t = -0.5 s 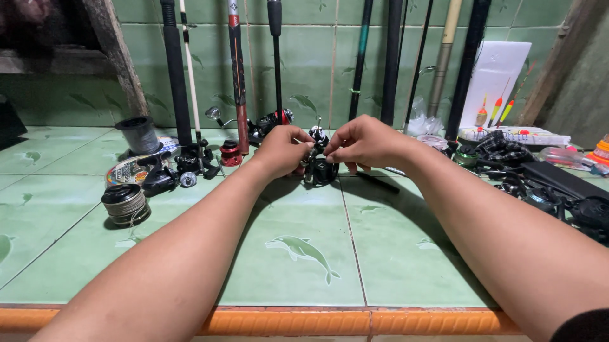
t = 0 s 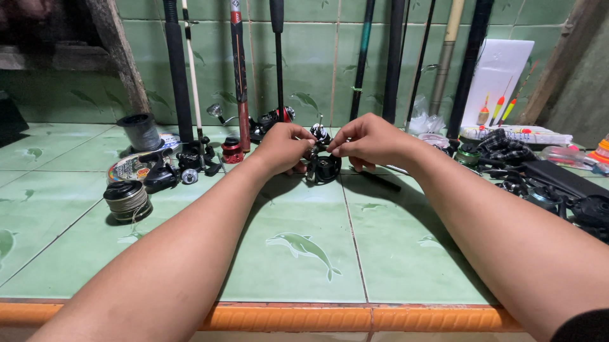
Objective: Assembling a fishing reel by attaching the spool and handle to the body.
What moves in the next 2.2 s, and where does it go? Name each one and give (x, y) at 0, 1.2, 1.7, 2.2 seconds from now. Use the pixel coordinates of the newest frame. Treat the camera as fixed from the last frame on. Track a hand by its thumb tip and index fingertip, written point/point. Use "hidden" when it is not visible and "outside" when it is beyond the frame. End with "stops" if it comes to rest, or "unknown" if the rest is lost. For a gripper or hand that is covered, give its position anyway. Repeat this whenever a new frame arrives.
black fishing reel rotor with bail: (323, 166) (322, 168) (325, 166) (300, 166)
left hand: (310, 144)/(314, 141) (309, 145)/(314, 142) (303, 149)/(302, 151) (279, 148)/(280, 151)
right hand: (338, 154)/(330, 154) (339, 163)/(328, 164) (341, 150)/(338, 150) (317, 152)/(318, 155)

